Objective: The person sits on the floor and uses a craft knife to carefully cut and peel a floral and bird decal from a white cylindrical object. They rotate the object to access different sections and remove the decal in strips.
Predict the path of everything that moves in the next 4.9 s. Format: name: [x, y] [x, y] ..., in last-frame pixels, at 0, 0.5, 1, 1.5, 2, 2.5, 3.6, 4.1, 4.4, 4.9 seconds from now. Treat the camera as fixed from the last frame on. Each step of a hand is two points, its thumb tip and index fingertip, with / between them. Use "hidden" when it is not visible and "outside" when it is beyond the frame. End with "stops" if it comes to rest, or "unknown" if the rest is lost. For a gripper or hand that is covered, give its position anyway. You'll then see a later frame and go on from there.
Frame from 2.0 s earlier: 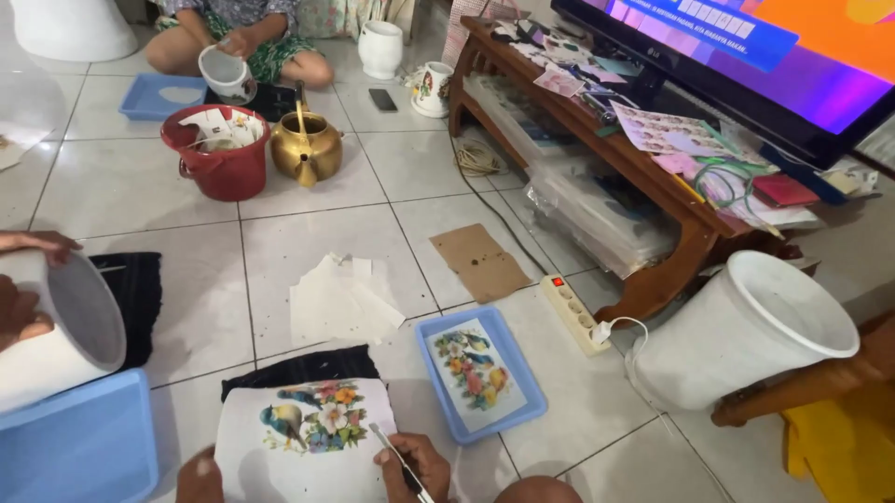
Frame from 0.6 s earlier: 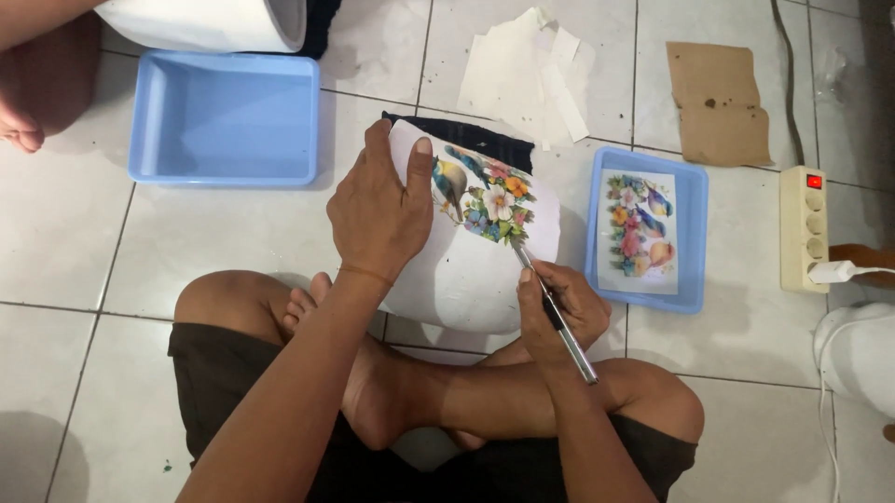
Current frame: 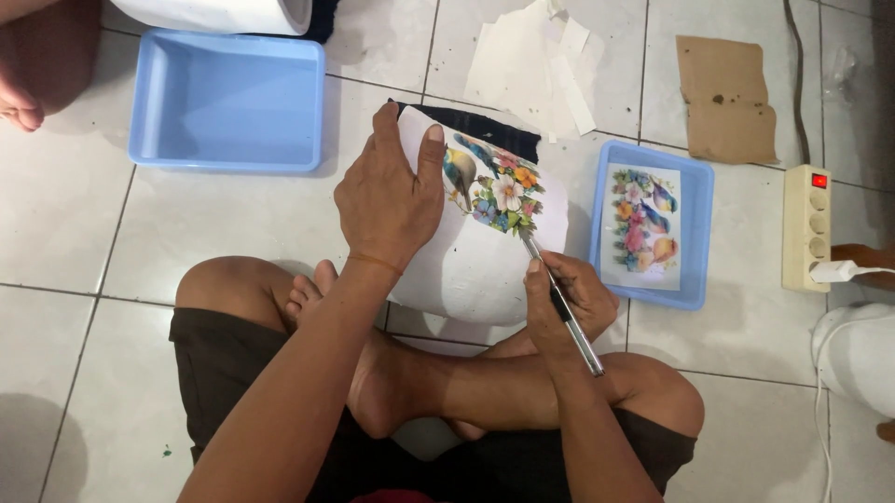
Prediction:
silver craft knife: [562, 303] [562, 303] [557, 301] [557, 302] [558, 302] [551, 306] [581, 304] [577, 296] [593, 271] [554, 288]
left hand: [432, 126]/[394, 112] [430, 127]/[392, 114] [428, 131]/[393, 110] [427, 132]/[394, 110] [427, 131]/[392, 110] [429, 132]/[393, 110] [422, 132]/[392, 111] [397, 140]/[396, 110] [389, 153]/[377, 126] [391, 168]/[374, 143]
right hand: [542, 260]/[548, 256] [540, 258]/[544, 256] [534, 260]/[535, 253] [531, 262]/[534, 257] [533, 264]/[534, 258] [528, 269]/[535, 261] [547, 271]/[552, 265] [563, 256]/[565, 249] [571, 234]/[576, 230] [550, 241]/[551, 238]

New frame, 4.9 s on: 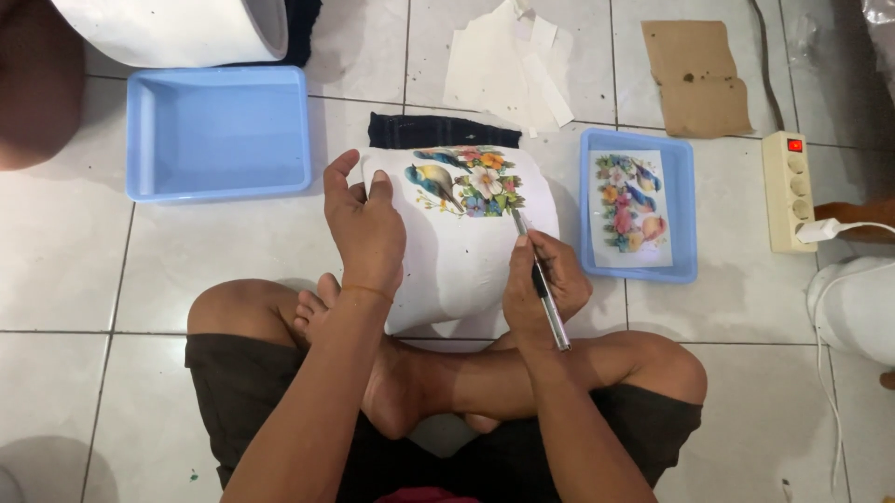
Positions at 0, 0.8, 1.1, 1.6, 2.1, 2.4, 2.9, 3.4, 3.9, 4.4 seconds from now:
silver craft knife: [541, 279] [538, 276] [533, 279] [533, 288] [533, 295] [533, 305] [560, 301] [561, 275] [569, 275] [577, 276]
right hand: [532, 236]/[533, 233] [529, 234]/[527, 231] [526, 234]/[523, 233] [525, 244]/[524, 242] [523, 253]/[522, 250] [522, 262]/[521, 260] [540, 261]/[543, 259] [532, 242]/[538, 240] stops

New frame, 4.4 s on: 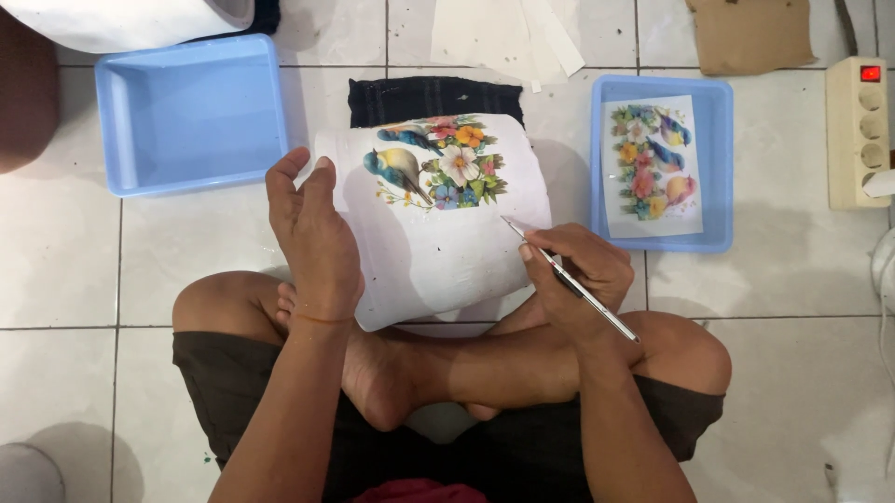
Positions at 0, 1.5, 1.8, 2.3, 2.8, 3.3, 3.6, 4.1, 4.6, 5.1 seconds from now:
white pot with bird and flower decal: [432, 215] [435, 217] [435, 216] [434, 215] [432, 215] [434, 213] [434, 213] [431, 220] [422, 218] [419, 233]
silver craft knife: [569, 278] [536, 275] [527, 278] [531, 280] [547, 269] [559, 259] [567, 256] [572, 276] [575, 254] [556, 275]
left hand: [320, 174]/[305, 158] [325, 193]/[310, 166] [324, 193]/[309, 166] [324, 191]/[308, 163] [323, 188]/[308, 161] [323, 186]/[309, 160] [322, 186]/[310, 159] [325, 181]/[308, 156] [328, 205]/[300, 195] [488, 251]/[477, 188]
right hand: [520, 245]/[529, 239] [508, 230]/[510, 228] [505, 231]/[506, 229] [507, 234]/[509, 234] [511, 231]/[517, 228] [515, 233]/[521, 227] [520, 233]/[528, 224] [545, 237]/[551, 226] [551, 206]/[560, 198] [536, 232]/[541, 222]

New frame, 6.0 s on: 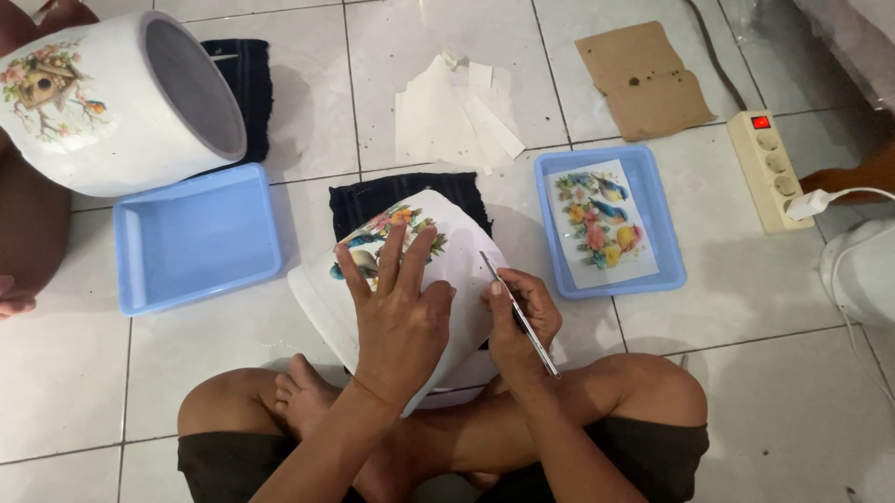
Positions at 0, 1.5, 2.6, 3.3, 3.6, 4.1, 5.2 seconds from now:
white pot with bird and flower decal: [403, 293] [406, 275] [409, 304] [353, 258] [351, 246] [356, 246] [362, 250]
silver craft knife: [519, 313] [520, 310] [547, 275] [495, 319] stops
left hand: [447, 282]/[439, 305] [345, 102]/[356, 112] [338, 359]/[331, 351] [331, 288]/[263, 265] [336, 287]/[272, 260] [340, 289]/[280, 260] [351, 287]/[304, 253]
right hand: [496, 283]/[498, 274] [492, 280]/[494, 271] [518, 241]/[515, 238] [469, 275]/[478, 266] [467, 283]/[478, 280] stops

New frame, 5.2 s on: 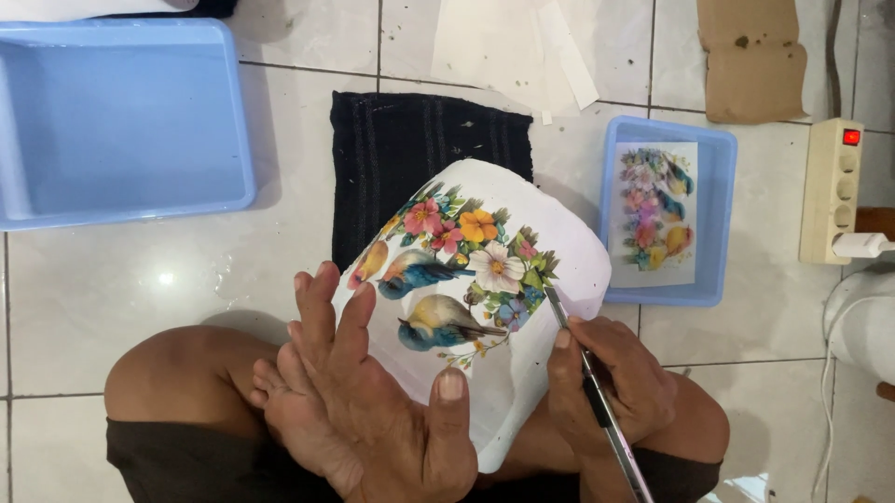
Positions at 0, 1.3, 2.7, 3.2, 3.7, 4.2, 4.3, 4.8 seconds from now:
white pot with bird and flower decal: [468, 305] [467, 307] [470, 315] [471, 315] [474, 325] [477, 326] [474, 330] [480, 358]
silver craft knife: [598, 398] [628, 376] [640, 367] [642, 379] [626, 399] [614, 375] [634, 358] [646, 470]
left hand: [448, 370]/[363, 286] [442, 367]/[361, 285] [440, 366]/[367, 288] [442, 367]/[368, 287] [446, 370]/[370, 293] [415, 346]/[340, 284] [451, 378]/[365, 309] [470, 418]/[379, 319]
right hand: [567, 334]/[577, 327] [575, 332]/[587, 315] [579, 323]/[588, 315] [583, 336]/[591, 328] [605, 344]/[614, 333] [606, 325]/[609, 308] [619, 311]/[621, 296] [615, 389]/[632, 374]

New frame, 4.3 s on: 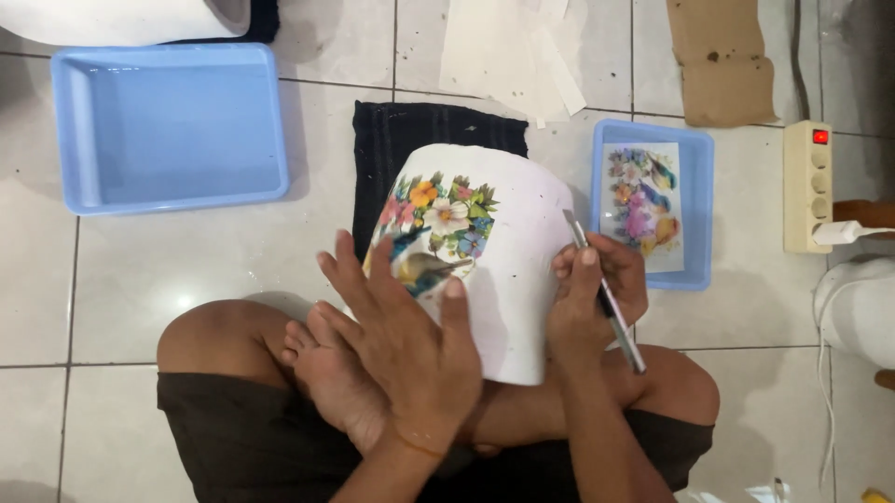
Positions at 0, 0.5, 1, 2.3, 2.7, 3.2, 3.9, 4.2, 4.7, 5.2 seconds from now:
silver craft knife: [604, 291] [612, 369] [574, 318] [539, 312] [545, 312] [540, 313] [546, 317] [545, 320] [546, 325] [544, 331]
left hand: [449, 281]/[381, 238] [464, 312]/[393, 241] [463, 297]/[407, 230] [465, 291]/[410, 230] [465, 291]/[414, 231] [465, 287]/[419, 232] stops
right hand: [589, 250]/[592, 241] [584, 303]/[599, 295] [553, 271]/[569, 264] [523, 272]/[533, 265] [531, 272]/[538, 267] [527, 276]/[537, 268] [529, 281]/[541, 270] [531, 284]/[542, 273] [531, 287]/[541, 281] [530, 292]/[539, 285]

